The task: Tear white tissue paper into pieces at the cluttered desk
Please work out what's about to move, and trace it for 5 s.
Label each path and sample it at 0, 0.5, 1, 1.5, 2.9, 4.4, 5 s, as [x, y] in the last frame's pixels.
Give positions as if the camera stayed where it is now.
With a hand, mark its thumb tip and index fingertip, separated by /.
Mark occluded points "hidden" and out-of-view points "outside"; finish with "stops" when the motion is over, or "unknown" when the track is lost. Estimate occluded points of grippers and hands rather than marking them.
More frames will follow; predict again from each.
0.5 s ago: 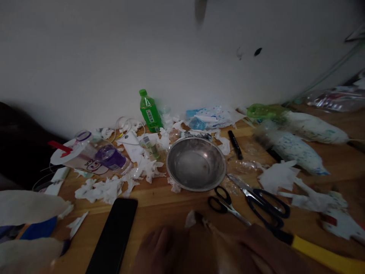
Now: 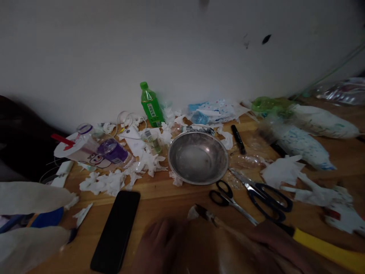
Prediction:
wooden-handled paintbrush: hidden [223, 228] [223, 220] [227, 209] [217, 220] [293, 110] [278, 127]
small oval tissue scrap: hidden [195, 210] [193, 207] [191, 210] [190, 204] [188, 210] [188, 210]

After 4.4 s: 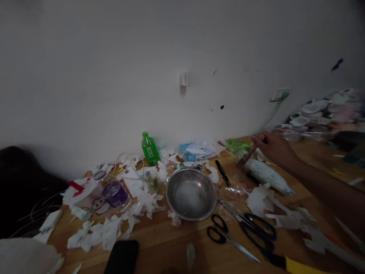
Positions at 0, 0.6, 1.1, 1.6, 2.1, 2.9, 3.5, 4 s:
wooden-handled paintbrush: [251, 151] [247, 163] stops
right hand: [250, 137]/[257, 145] [189, 267]/[186, 241] outside outside/[202, 262] [210, 267]/outside [200, 251]/[194, 245] outside/[189, 262] [202, 266]/[185, 252]

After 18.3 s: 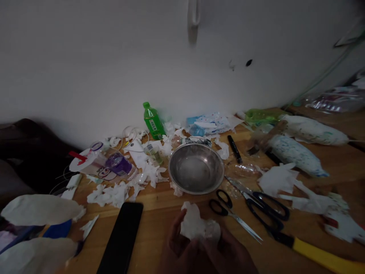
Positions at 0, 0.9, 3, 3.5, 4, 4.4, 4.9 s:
right hand: [202, 233]/[197, 227] [204, 235]/[196, 218] unknown

